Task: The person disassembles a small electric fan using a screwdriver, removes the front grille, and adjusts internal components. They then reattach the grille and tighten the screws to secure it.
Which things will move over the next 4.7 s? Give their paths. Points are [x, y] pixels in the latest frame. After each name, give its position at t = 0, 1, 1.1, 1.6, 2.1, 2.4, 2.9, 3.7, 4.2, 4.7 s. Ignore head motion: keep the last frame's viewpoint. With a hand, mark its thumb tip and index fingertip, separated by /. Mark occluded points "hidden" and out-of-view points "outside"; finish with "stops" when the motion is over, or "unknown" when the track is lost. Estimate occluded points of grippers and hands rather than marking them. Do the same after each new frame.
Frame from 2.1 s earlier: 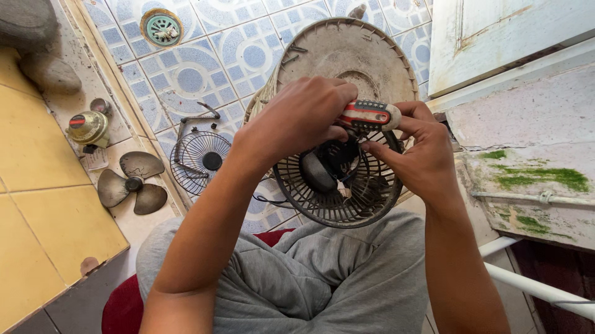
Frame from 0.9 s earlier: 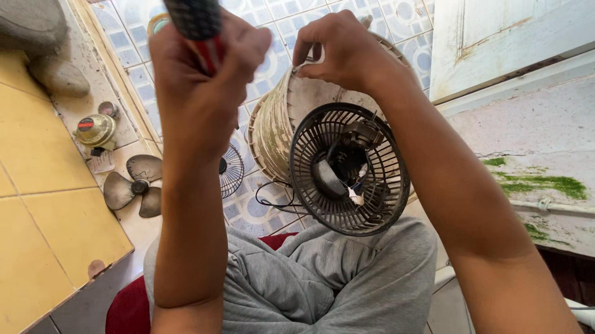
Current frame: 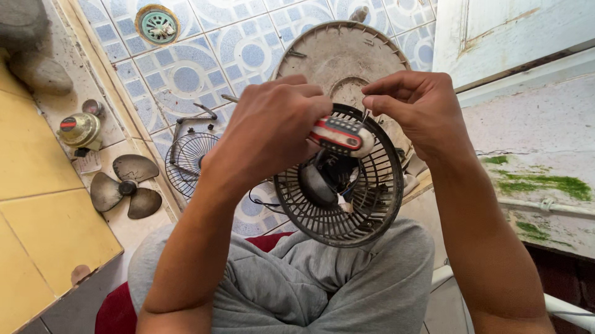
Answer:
red and black screwdriver: [333, 135] [334, 127] [336, 129] [335, 132] [341, 119] [329, 93] [304, 43] [381, 136] [377, 140] [376, 133]
black fan housing with motor: [338, 180] [342, 180] [342, 182] [340, 182] [339, 184] [350, 172] [350, 172] [340, 187] stops
left hand: [317, 132]/[312, 125] [334, 134]/[311, 124] [335, 134]/[310, 124] [327, 131]/[310, 123] [327, 134]/[311, 121] [341, 126]/[308, 102] [295, 75]/[299, 84] [360, 132]/[348, 130] [338, 131]/[348, 137] [338, 139]/[346, 130]
right hand: [368, 100]/[366, 90] [358, 114]/[358, 106] [359, 117]/[358, 110] [359, 129]/[357, 123] [355, 165]/[356, 118] [492, 99]/[453, 104] [423, 132]/[424, 115] [393, 171]/[397, 161] [379, 166]/[385, 153] [370, 158]/[375, 147]

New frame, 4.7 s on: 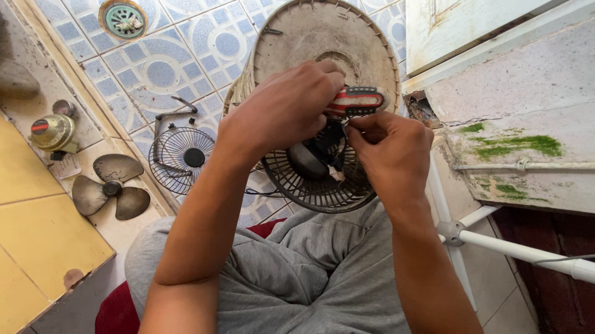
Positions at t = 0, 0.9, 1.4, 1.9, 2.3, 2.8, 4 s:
left hand: [315, 111]/[323, 101] [316, 118]/[325, 108] [317, 123]/[334, 105] stops
right hand: [349, 128]/[353, 117] [345, 126]/[366, 110] [348, 133]/[367, 123] [348, 130]/[367, 121] [349, 127]/[365, 116] [348, 127]/[364, 114] [344, 131]/[370, 118]

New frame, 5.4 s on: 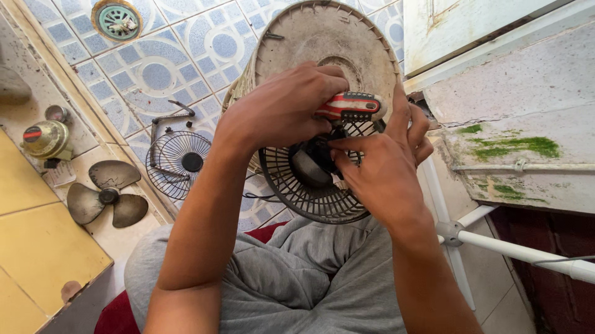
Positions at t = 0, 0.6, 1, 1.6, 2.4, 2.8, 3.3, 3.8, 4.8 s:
red and black screwdriver: [350, 106] [351, 101] [348, 101] [346, 92] [349, 85] [348, 92] stops
black fan housing with motor: [320, 167] [322, 158] [320, 158] [332, 146] [341, 142] [337, 146] [334, 152] stops
left hand: [322, 124]/[334, 104] [320, 118]/[327, 102] [324, 121]/[330, 100] [332, 114]/[333, 91] [334, 110]/[333, 79] [333, 115]/[336, 84] [331, 116]/[332, 91] [330, 116]/[331, 91] [331, 115]/[327, 94]
right hand: [334, 156]/[333, 143] [327, 148]/[324, 127] [322, 148]/[325, 125] [376, 122]/[384, 119] [364, 108]/[371, 100] [352, 110]/[365, 97] [356, 108]/[370, 98] [354, 106]/[367, 102] [352, 114]/[361, 110]

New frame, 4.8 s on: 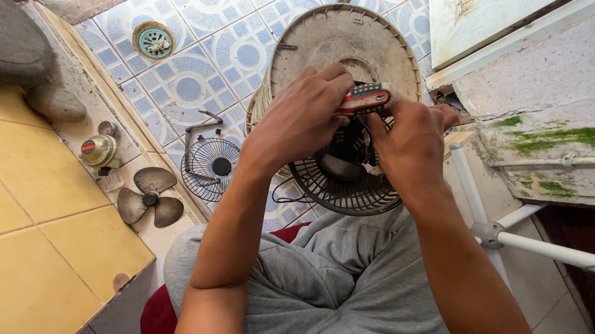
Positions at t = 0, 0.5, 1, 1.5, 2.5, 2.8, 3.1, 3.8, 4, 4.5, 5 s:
right hand: [369, 117]/[378, 113] [368, 116]/[372, 111] [367, 118]/[369, 107] [369, 124]/[361, 110] [392, 128]/[378, 106] [379, 132]/[369, 123] [389, 133]/[376, 114] [389, 131]/[376, 113] [386, 134]/[374, 115] [381, 135]/[371, 115] [373, 128]/[377, 107]

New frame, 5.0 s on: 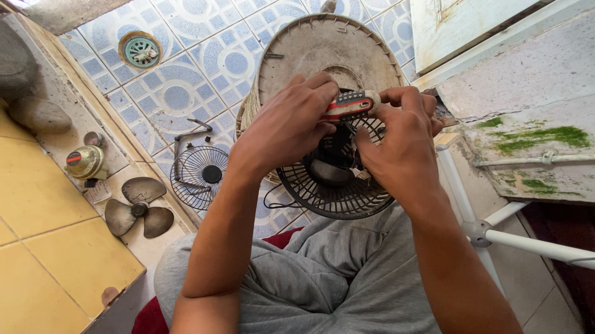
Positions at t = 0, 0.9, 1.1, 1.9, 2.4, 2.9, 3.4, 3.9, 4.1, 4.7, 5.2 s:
red and black screwdriver: [349, 106] [346, 108] [346, 109] [349, 106] [348, 105] [347, 107] [349, 110] [354, 121] [390, 121] [486, 207] [494, 151]
black fan housing with motor: [337, 162] [337, 163] [338, 162] [339, 163] [339, 163] [339, 163] [341, 162] [344, 158] [344, 157] [351, 151] [351, 151]
left hand: [331, 129]/[327, 109] [333, 129]/[329, 109] [332, 130]/[329, 111] [334, 131]/[331, 107] [334, 130]/[332, 106] [332, 131]/[330, 111] [332, 132]/[334, 107] [327, 141]/[335, 102] [321, 129]/[335, 94] [311, 103]/[305, 63] [299, 90]/[279, 88]
right hand: [359, 134]/[362, 114] [350, 128]/[359, 109] [353, 127]/[359, 109] [354, 132]/[367, 117] [354, 126]/[364, 114] [353, 129]/[355, 116] [375, 132]/[372, 78] [378, 135]/[381, 111] [434, 137]/[422, 129] [500, 219]/[471, 188] [451, 181]/[462, 171]

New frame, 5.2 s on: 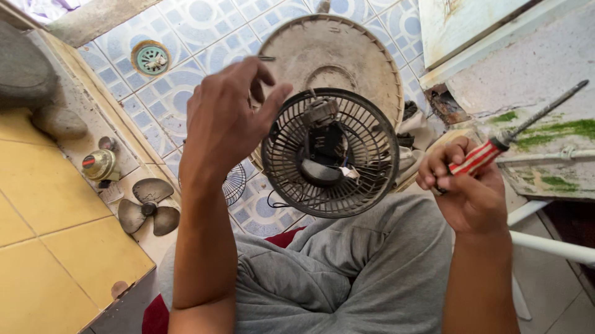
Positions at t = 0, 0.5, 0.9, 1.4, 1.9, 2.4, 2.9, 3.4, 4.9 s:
red and black screwdriver: [493, 148] [421, 155] [417, 162] [433, 141] [463, 137] [447, 133] [408, 127] [446, 97] [410, 107]
black fan housing with motor: [330, 152] [325, 151] [314, 141] [303, 130] [257, 133] [220, 109] [212, 112] [242, 114] [281, 116]
small black plastic clip: hidden [392, 131] [392, 131] [392, 131] [392, 131] [392, 131] [393, 133] [419, 98] [391, 113]
left hand: [283, 91]/[265, 90] [267, 120]/[262, 122] [251, 102]/[250, 102] [231, 91]/[231, 93] [169, 98]/[168, 93] [126, 87]/[139, 87] [118, 93]/[132, 95] [150, 87]/[158, 88] [193, 85]/[198, 82]
right hand: [447, 180]/[459, 171] [385, 164]/[382, 159] [385, 166]/[381, 160] [408, 144]/[408, 135] [430, 140]/[427, 138] [418, 140]/[416, 137] [391, 139]/[394, 131] [419, 105]/[420, 104] [390, 120]/[399, 109]

